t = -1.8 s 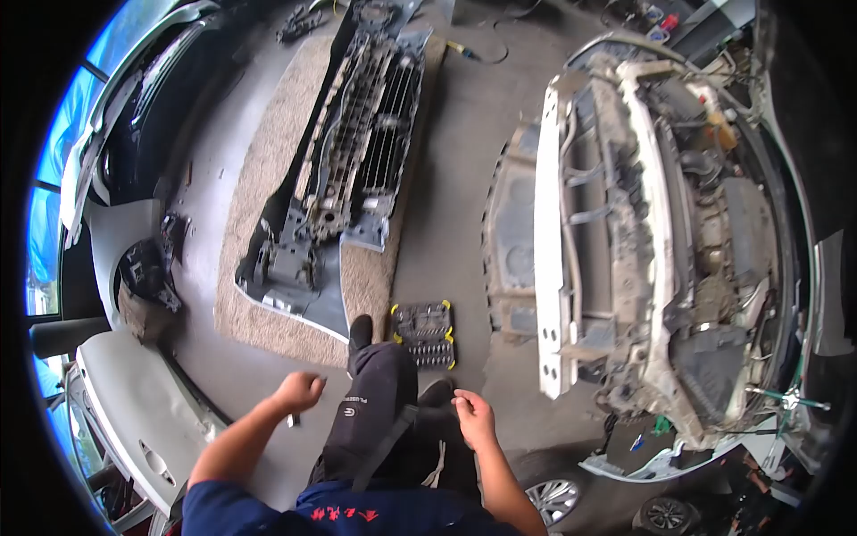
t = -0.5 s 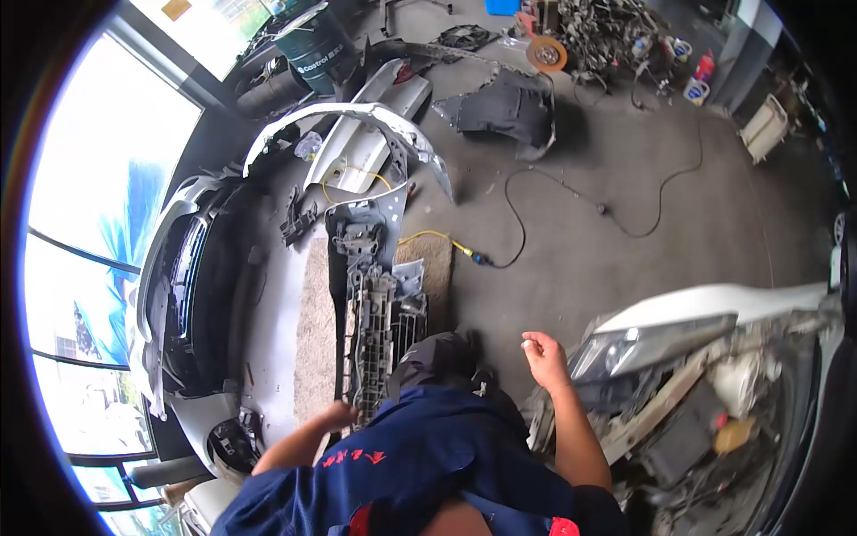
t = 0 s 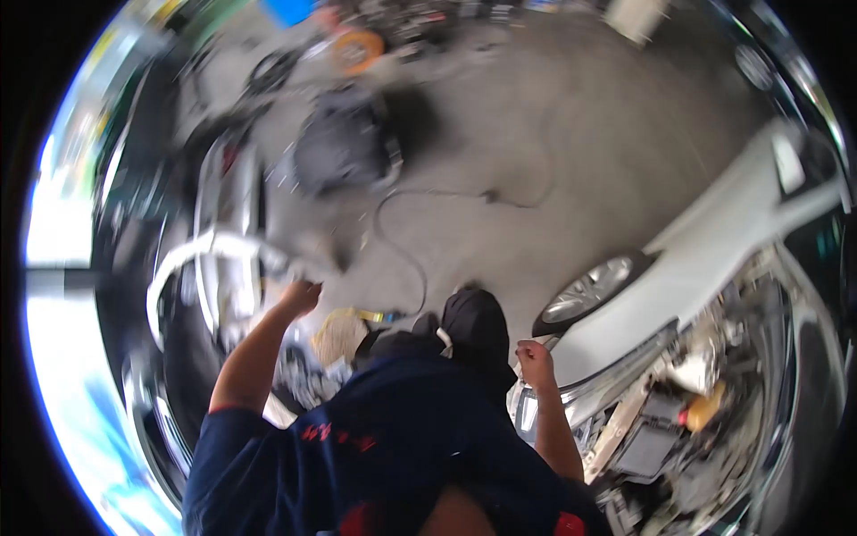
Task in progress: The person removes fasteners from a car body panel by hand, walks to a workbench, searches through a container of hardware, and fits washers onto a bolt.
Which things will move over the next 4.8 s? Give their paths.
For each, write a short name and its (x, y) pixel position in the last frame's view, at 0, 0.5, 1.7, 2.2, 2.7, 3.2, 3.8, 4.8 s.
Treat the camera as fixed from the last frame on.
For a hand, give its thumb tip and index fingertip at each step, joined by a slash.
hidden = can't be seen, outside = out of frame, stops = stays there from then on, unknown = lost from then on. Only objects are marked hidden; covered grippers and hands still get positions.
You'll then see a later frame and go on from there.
left hand: (320, 297)/(315, 295) (469, 108)/(464, 112) (604, 345)/(610, 348) (609, 351)/(617, 347) stops
right hand: (520, 347)/(517, 347) (593, 238)/(587, 241) (559, 329)/(565, 331) (569, 331)/(576, 326) (569, 331)/(575, 326) (565, 320)/(571, 336) (565, 316)/(578, 334) (582, 277)/(576, 274)

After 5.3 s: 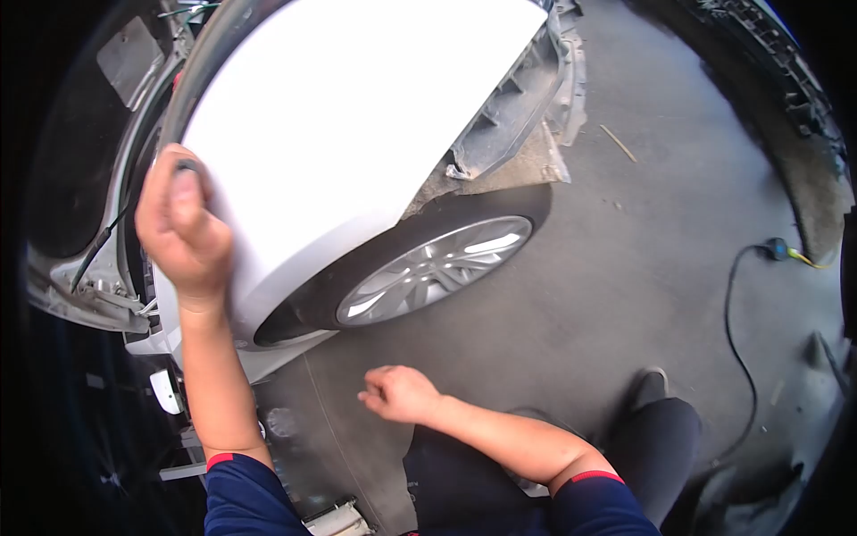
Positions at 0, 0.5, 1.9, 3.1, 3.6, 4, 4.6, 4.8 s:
right hand: (368, 398)/(381, 390) (686, 492)/(687, 482) unknown

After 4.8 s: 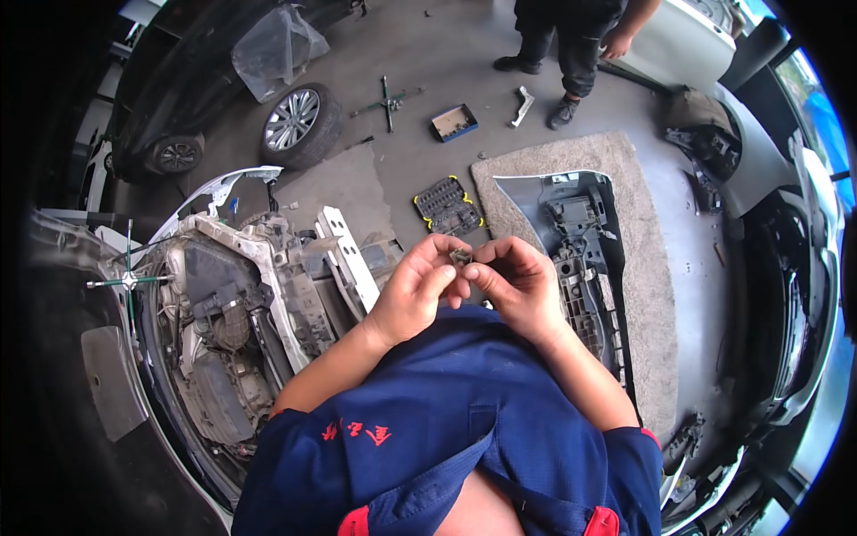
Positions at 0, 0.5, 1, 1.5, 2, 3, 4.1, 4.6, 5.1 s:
small dark bolt: (466, 260) (489, 265) (513, 270) (512, 269) (537, 275) (486, 187) (498, 185) stops
small metal washer nut: (457, 256) (478, 258) (504, 267) (499, 267) (523, 271) hidden hidden hidden hidden
front bumper with grille: (587, 284) (587, 284) (587, 284) (587, 284) (587, 284) (587, 284) (587, 284) (553, 228) (551, 210)
left hand: (451, 258)/(463, 253) (476, 266)/(473, 254) (506, 277)/(499, 265) (501, 274)/(496, 264) (525, 278)/(521, 270) (481, 196)/(488, 201) (495, 190)/(494, 189) stops
right hand: (468, 271)/(476, 265) (493, 277)/(498, 264) (524, 267)/(514, 280) (521, 269)/(508, 292) (541, 283)/(539, 282) (492, 191)/(492, 188) (500, 187)/(501, 184) stops

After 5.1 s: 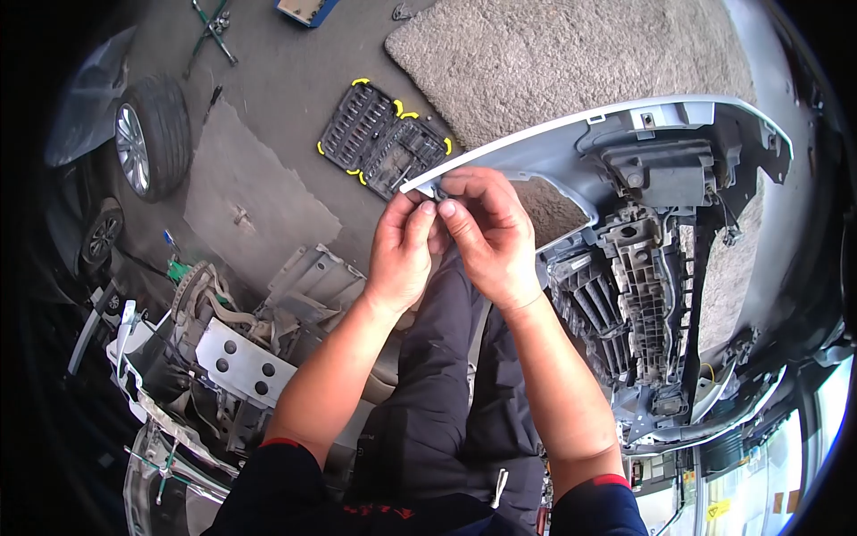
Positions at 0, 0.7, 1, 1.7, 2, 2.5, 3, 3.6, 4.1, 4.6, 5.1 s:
small dark bolt: (439, 196) (446, 220) (470, 321) (106, 457) hidden hidden (51, 329) (84, 354) (112, 349) (125, 335) (146, 319)
front bumper with grille: (632, 279) (652, 321) (652, 321) (652, 321) (652, 321) (652, 321) (652, 321) (652, 321) (652, 321) (652, 321) hidden
left hand: (424, 201)/(441, 190) (429, 222)/(443, 225) (326, 279)/(422, 281) (161, 478)/(166, 471) (160, 475)/(161, 475) unknown
right hand: (446, 205)/(447, 186) (458, 228)/(455, 204) (476, 331)/(475, 305) (114, 469)/(116, 460) unknown

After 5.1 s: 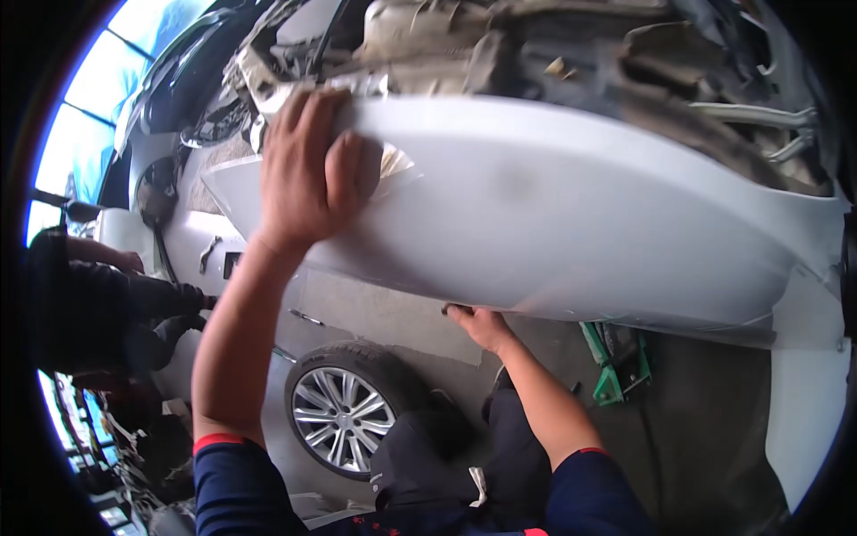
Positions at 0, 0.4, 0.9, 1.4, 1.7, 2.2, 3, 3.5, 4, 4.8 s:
small dark bolt: (446, 310) (425, 289) (391, 254) hidden hidden hidden hidden hidden hidden hidden
left hand: (349, 138)/(344, 100) (349, 142)/(360, 141) (353, 189)/(358, 183) (282, 243)/(279, 236) (284, 294)/(283, 295) (304, 331)/(304, 332) stops
right hand: (452, 310)/(451, 302) (463, 260)/(464, 264) (395, 256)/(395, 250) (296, 246)/(294, 242) (287, 239)/(288, 237) (272, 236)/(273, 229) (265, 234)/(260, 227) (267, 230)/(262, 226) (264, 238)/(261, 234) (274, 229)/(261, 227)

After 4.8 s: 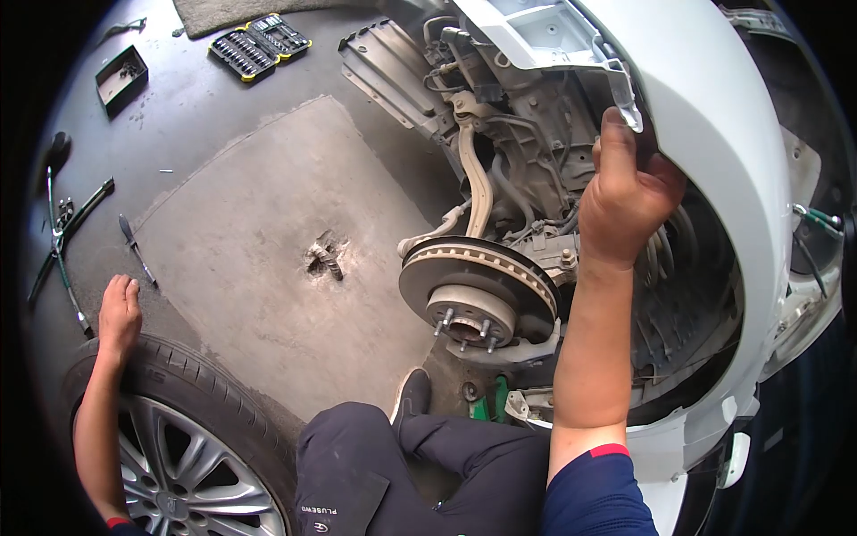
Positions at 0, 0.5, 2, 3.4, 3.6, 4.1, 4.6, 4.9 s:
small dark bolt: hidden hidden hidden hidden hidden hidden (552, 290) (433, 520)
left hand: (130, 281)/(127, 288) (130, 282)/(126, 291) (130, 282)/(129, 291) (134, 282)/(131, 292) (133, 281)/(128, 291) (132, 281)/(129, 290) (137, 290)/(131, 289) (347, 453)/(334, 439)
right hand: (608, 120)/(629, 96) (574, 133)/(534, 100) (612, 119)/(601, 100) (571, 139)/(579, 108) (613, 165)/(630, 143) (633, 113)/(644, 102) (558, 293)/(546, 292) (448, 507)/(428, 517)

